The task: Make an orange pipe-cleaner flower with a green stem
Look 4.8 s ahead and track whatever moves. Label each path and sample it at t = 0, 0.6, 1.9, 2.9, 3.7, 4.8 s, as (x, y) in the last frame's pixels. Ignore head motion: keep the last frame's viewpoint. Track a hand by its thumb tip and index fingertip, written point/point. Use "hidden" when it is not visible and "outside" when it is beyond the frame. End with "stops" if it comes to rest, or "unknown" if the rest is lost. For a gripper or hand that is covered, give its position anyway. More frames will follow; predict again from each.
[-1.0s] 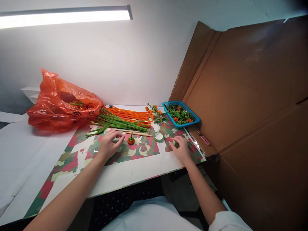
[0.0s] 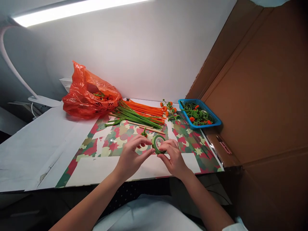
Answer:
roll of green floral tape: (159, 144) (160, 144) (156, 149) (164, 156) (166, 149) (166, 152)
left hand: (154, 148)/(152, 146) (148, 148)/(146, 153) (150, 155)/(148, 160) (137, 156)/(140, 152) (164, 156)/(158, 162) (162, 157)/(155, 164)
right hand: (159, 154)/(159, 153) (158, 151)/(158, 149) (159, 156)/(155, 152) (163, 159)/(158, 154) (167, 156)/(165, 153) (164, 155)/(169, 151)

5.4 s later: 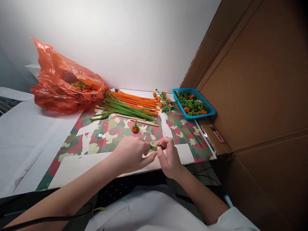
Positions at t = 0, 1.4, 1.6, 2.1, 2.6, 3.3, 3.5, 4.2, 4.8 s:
orange pipe-cleaner flower with green stem: (135, 128) (135, 128) (135, 128) (135, 128) (135, 128) (135, 128) (135, 129) (136, 129) (142, 129)
roll of green floral tape: (156, 146) (159, 144) (159, 143) (163, 144) (172, 131) stops
strip of green floral tape: hidden hidden hidden (156, 143) (150, 137) (143, 130) (141, 128) (144, 130) hidden
left hand: (155, 152)/(142, 159) (155, 147)/(146, 156) (156, 147)/(151, 153) (157, 148)/(151, 155) (146, 134)/(147, 142) (129, 136)/(130, 131) (133, 133)/(135, 126) (134, 126)/(136, 129) (137, 128)/(140, 128)
right hand: (160, 149)/(159, 146) (160, 147)/(160, 145) (160, 147)/(160, 143) (159, 144)/(165, 142) (171, 135)/(168, 134) (141, 136)/(140, 138) (138, 129)/(138, 132) (140, 128)/(140, 130) (139, 120)/(139, 129)

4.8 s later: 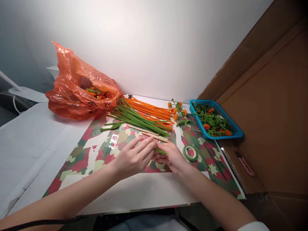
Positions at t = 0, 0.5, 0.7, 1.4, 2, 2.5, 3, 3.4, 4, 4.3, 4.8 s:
orange pipe-cleaner flower with green stem: (157, 151) (158, 158) (157, 157) (160, 150) (159, 145) (159, 145) (158, 147) (155, 147) (153, 149) (151, 151) (153, 155)
strip of green floral tape: hidden hidden hidden hidden hidden (160, 140) (160, 140) (158, 141) (156, 143) (161, 147) (150, 140)
left hand: (153, 152)/(156, 151) (152, 157)/(155, 158) (153, 155)/(155, 156) (153, 148)/(156, 148) (153, 144)/(152, 147) (153, 144)/(153, 148) (156, 147)/(155, 149) (154, 148)/(154, 150) (154, 150)/(153, 154) (153, 151)/(151, 155) (155, 152)/(151, 155)
right hand: (155, 141)/(153, 149) (155, 148)/(157, 156) (155, 150)/(157, 152) (155, 146)/(165, 142) (156, 141)/(164, 139) (157, 141)/(166, 138) (157, 141)/(166, 137) (157, 143)/(167, 138) (158, 141)/(162, 135) (159, 135)/(163, 146) (153, 145)/(151, 148)

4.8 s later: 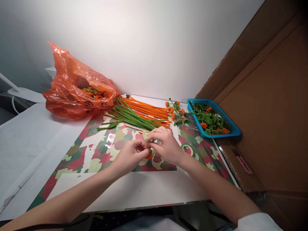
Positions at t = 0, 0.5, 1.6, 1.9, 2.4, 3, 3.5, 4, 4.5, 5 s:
orange pipe-cleaner flower with green stem: (149, 153) (150, 156) (150, 110) (151, 113) (148, 116) (148, 118) (148, 129) (148, 119) (149, 127) (147, 131)
strip of green floral tape: (146, 138) (142, 148) (151, 110) (153, 109) (149, 113) (149, 113) (151, 123) (152, 115) (153, 118) (150, 126)
left hand: (151, 150)/(147, 153) (153, 154)/(152, 155) (147, 108)/(146, 113) (154, 109)/(150, 114) (148, 112)/(148, 112) (150, 116)/(145, 121) (150, 126)/(148, 129) (149, 117)/(148, 122) (154, 123)/(150, 128) (151, 129)/(149, 133)
right hand: (148, 143)/(147, 146) (149, 151)/(148, 155) (151, 111)/(152, 113) (152, 108)/(153, 111) (148, 110)/(150, 114) (147, 113)/(149, 116) (152, 122)/(152, 124) (152, 120)/(152, 113) (150, 122)/(155, 122) (150, 125)/(150, 127)

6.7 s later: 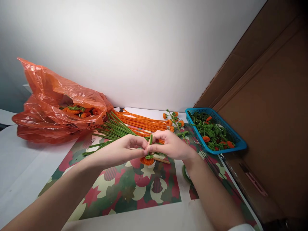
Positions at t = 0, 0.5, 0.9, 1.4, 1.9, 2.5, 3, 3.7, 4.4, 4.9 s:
orange pipe-cleaner flower with green stem: (148, 157) (151, 147) (152, 149) (151, 165) (151, 163) (149, 154) (155, 157) (149, 160) (146, 157) (149, 156)
strip of green floral tape: (150, 142) (153, 134) (152, 135) (154, 155) (154, 153) (152, 142) (154, 141) (152, 150) (152, 144) (153, 140)
left hand: (150, 153)/(147, 157) (149, 141)/(149, 145) (154, 144)/(151, 150) (154, 161)/(151, 163) (154, 150)/(150, 163) (154, 151)/(148, 155) (155, 151)/(151, 156) (153, 155)/(152, 159) (153, 152)/(147, 158) (155, 150)/(148, 158)
right hand: (145, 150)/(152, 152) (148, 138)/(155, 143) (147, 140)/(153, 144) (154, 159)/(153, 156) (153, 156)/(155, 156) (149, 147)/(154, 151) (150, 148)/(156, 150) (150, 150)/(152, 151) (152, 149)/(153, 150) (151, 146)/(154, 150)

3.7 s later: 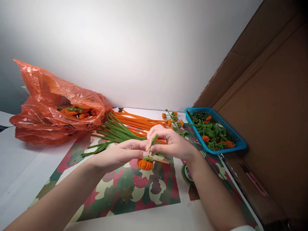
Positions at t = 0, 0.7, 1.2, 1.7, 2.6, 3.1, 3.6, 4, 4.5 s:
orange pipe-cleaner flower with green stem: (146, 161) (144, 158) (147, 157) (143, 159) (148, 154) (143, 157) (144, 153) (141, 153) (143, 148)
strip of green floral tape: (150, 151) (150, 145) (151, 141) (147, 144) (154, 138) (149, 142) (148, 138) (146, 140) (148, 140)
left hand: (150, 156)/(150, 160) (150, 153)/(145, 159) (153, 151)/(145, 159) (151, 152)/(142, 162) (148, 137)/(150, 145) (150, 149)/(145, 156) (151, 144)/(149, 153) (149, 146)/(142, 153) (150, 149)/(146, 152)
right hand: (148, 151)/(149, 152) (150, 150)/(151, 151) (149, 146)/(152, 151) (148, 148)/(149, 151) (152, 144)/(151, 146) (150, 146)/(147, 146) (148, 141)/(149, 145) (146, 144)/(145, 145) (146, 143)/(146, 144)

